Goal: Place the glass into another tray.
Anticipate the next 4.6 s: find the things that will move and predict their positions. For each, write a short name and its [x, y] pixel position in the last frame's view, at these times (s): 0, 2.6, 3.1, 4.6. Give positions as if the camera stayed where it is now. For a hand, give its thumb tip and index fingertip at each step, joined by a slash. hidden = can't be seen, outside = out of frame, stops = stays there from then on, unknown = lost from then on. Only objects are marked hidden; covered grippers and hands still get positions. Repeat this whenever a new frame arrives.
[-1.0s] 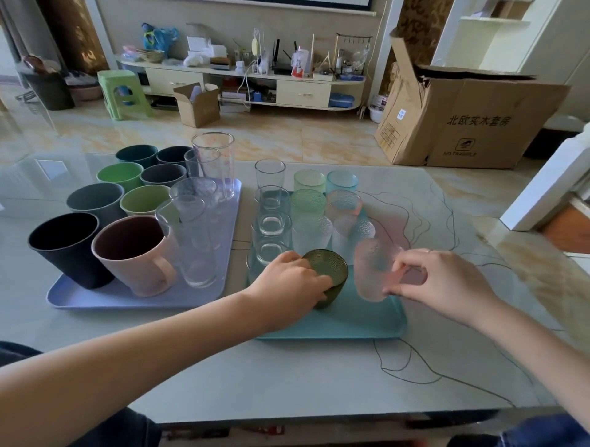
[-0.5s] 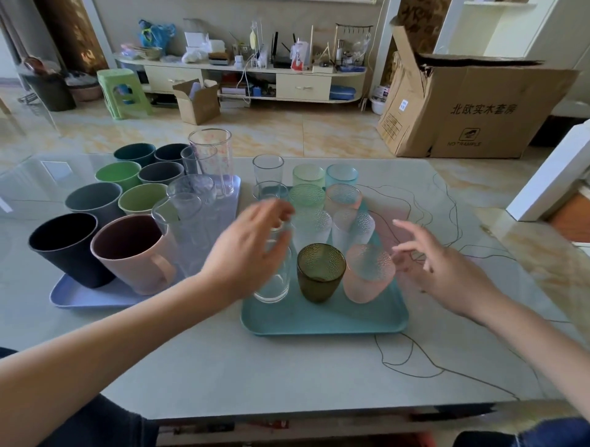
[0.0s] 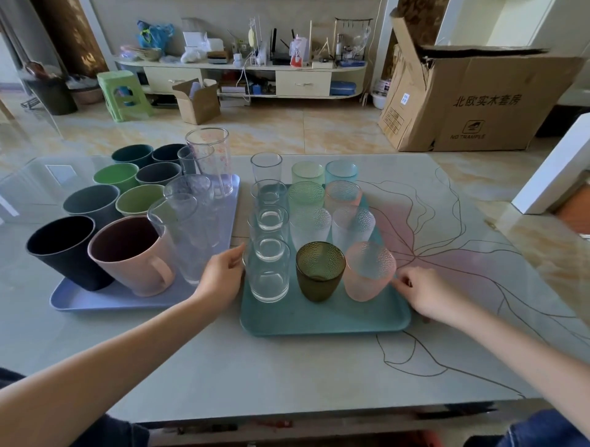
teal tray: [323, 270] [356, 277] stops
left hand: [245, 262]/[258, 248] [282, 232]/[267, 211] [278, 165]/[288, 170] [305, 165]/[317, 168]
right hand: [392, 276]/[407, 297] [465, 271]/[467, 258] [451, 184]/[435, 186] [397, 174]/[385, 168]

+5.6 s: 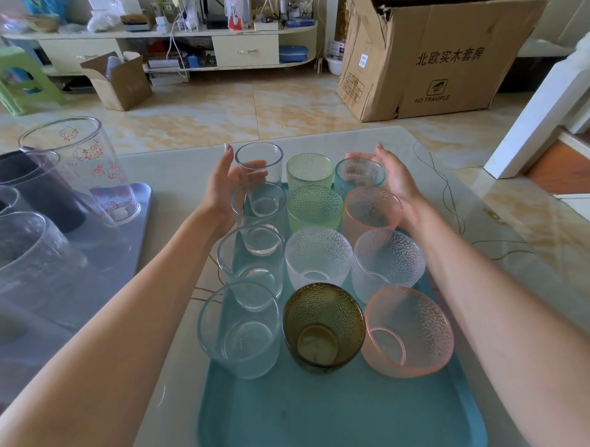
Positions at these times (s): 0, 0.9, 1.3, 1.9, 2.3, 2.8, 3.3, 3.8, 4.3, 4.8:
left hand: [230, 148]/[270, 169] [237, 151]/[281, 176] [230, 154]/[268, 170] [246, 205]/[238, 197] [236, 204]/[232, 199] [293, 178]/[303, 174] [313, 195]/[324, 171] [314, 194]/[326, 175] [260, 190]/[290, 181] [226, 245]/[231, 235]
right hand: [372, 145]/[345, 160] [330, 125]/[307, 154] [342, 125]/[322, 153] [389, 218]/[393, 225] [392, 218]/[389, 225] [382, 187]/[377, 180] [373, 192]/[372, 189] [370, 190]/[365, 187] [399, 217]/[420, 229] [409, 253]/[419, 279]

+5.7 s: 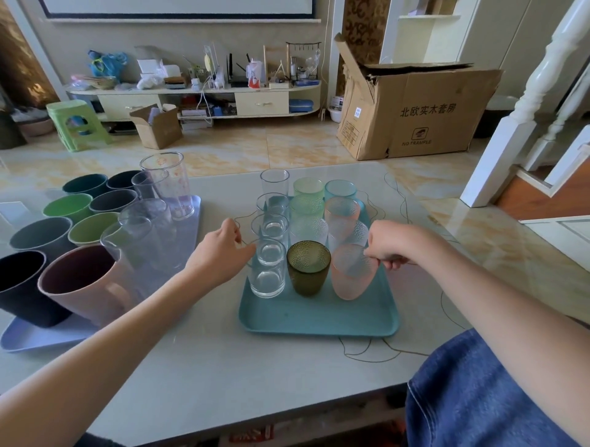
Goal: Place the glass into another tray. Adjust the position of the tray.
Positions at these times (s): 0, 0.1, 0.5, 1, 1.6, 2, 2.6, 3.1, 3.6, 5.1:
teal tray: [316, 272] [316, 272] [316, 272] [316, 272] [316, 272] [316, 272] [316, 272] [317, 272] [328, 253] [325, 246]
lavender tray: [115, 277] [115, 277] [115, 277] [115, 277] [115, 277] [115, 277] [115, 277] [115, 277] [115, 277] [143, 270]
olive green textured glass: [309, 267] [309, 267] [311, 267] [311, 271] [311, 272] [331, 246] stops
pink textured glass: [353, 271] [354, 272] [353, 272] [353, 272] [355, 274] [354, 274] [369, 243] stops
left hand: [254, 241]/[238, 239] [262, 240]/[247, 233] [305, 263]/[298, 256] [299, 280]/[301, 276] [299, 282]/[305, 267] [267, 279]/[287, 243] [260, 259]/[262, 237] [248, 287]/[251, 279] [272, 279]/[274, 267] [10, 329]/[16, 325]
right hand: [376, 250]/[379, 261] [377, 249]/[380, 260] [361, 248]/[377, 253] [360, 251]/[374, 257] [358, 251]/[372, 255] [356, 252]/[373, 252] [379, 222]/[389, 251] [392, 285]/[396, 298] [398, 252]/[396, 257] [183, 273]/[192, 287]

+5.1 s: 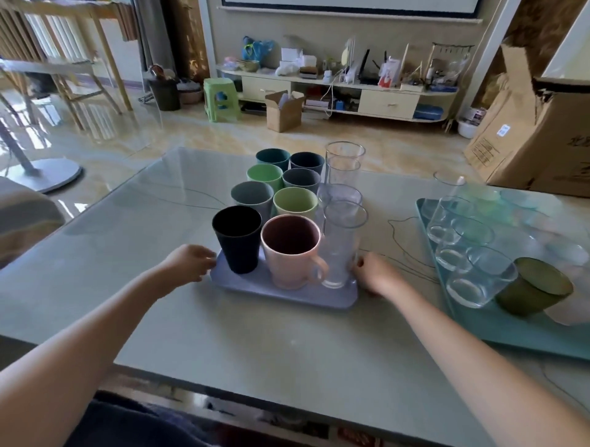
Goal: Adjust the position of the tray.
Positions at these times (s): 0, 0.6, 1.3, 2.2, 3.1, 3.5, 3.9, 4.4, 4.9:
lavender tray: [290, 244] [323, 257] [329, 257] stops
black cup: [238, 238] [238, 238] [280, 254] [276, 256] [270, 256] [270, 256] [267, 257] [274, 253] [269, 257]
pink mug with handle: [292, 250] [292, 250] [337, 267] [333, 263] stops
left hand: [214, 266]/[216, 263] [247, 276]/[255, 270] [268, 224]/[270, 224] [256, 230]/[257, 238] [269, 215]/[266, 217] [274, 206]/[266, 223] [257, 242]/[268, 242] [258, 242]/[272, 246] [280, 219]/[266, 238]
right hand: [347, 262]/[354, 278] [389, 281]/[398, 288] [364, 305]/[374, 309] [371, 294]/[382, 310] [443, 279]/[430, 303] [431, 278]/[419, 301] [431, 282]/[417, 305] [427, 283]/[414, 307] [425, 282]/[413, 307]

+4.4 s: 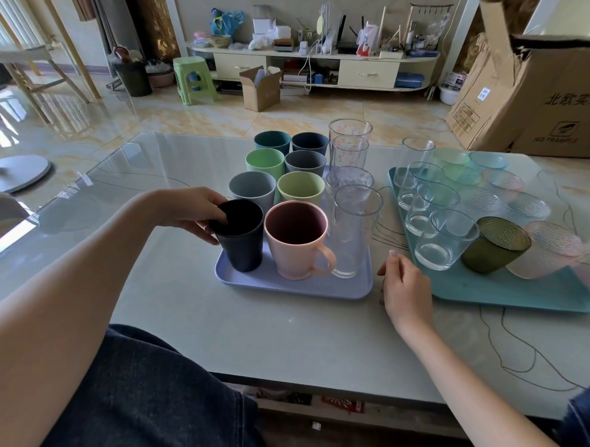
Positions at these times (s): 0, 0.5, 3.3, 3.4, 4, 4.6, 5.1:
left hand: [221, 223]/[237, 225] [239, 197]/[229, 218] unknown

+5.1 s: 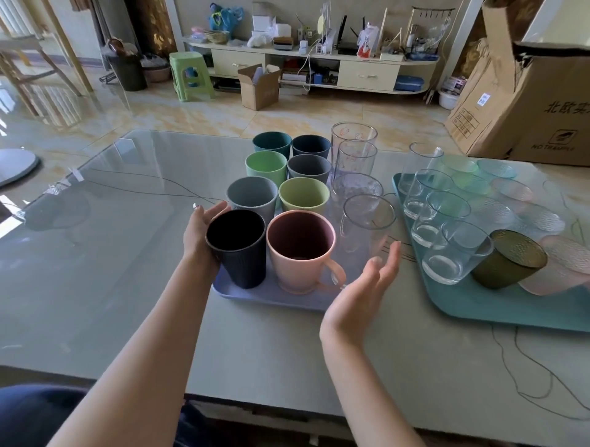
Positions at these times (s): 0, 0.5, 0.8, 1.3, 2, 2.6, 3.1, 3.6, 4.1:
lavender tray: [300, 241] [300, 241] [300, 241] [300, 241] [300, 241] [300, 241] [299, 242] [304, 239] [320, 239]
left hand: [200, 204]/[233, 204] [211, 228]/[230, 238] [212, 232]/[226, 237] [215, 233]/[230, 240] [206, 233]/[229, 232] [190, 249]/[204, 240] [220, 272]/[218, 251] [226, 272]/[225, 251] [241, 271]/[244, 245]
right hand: [378, 259]/[400, 243] [367, 255]/[389, 240] [367, 254]/[388, 236] [373, 255]/[391, 236] [382, 256]/[381, 237] [399, 279]/[399, 259] [377, 292]/[374, 265] [388, 286]/[379, 257] [403, 288]/[390, 260]

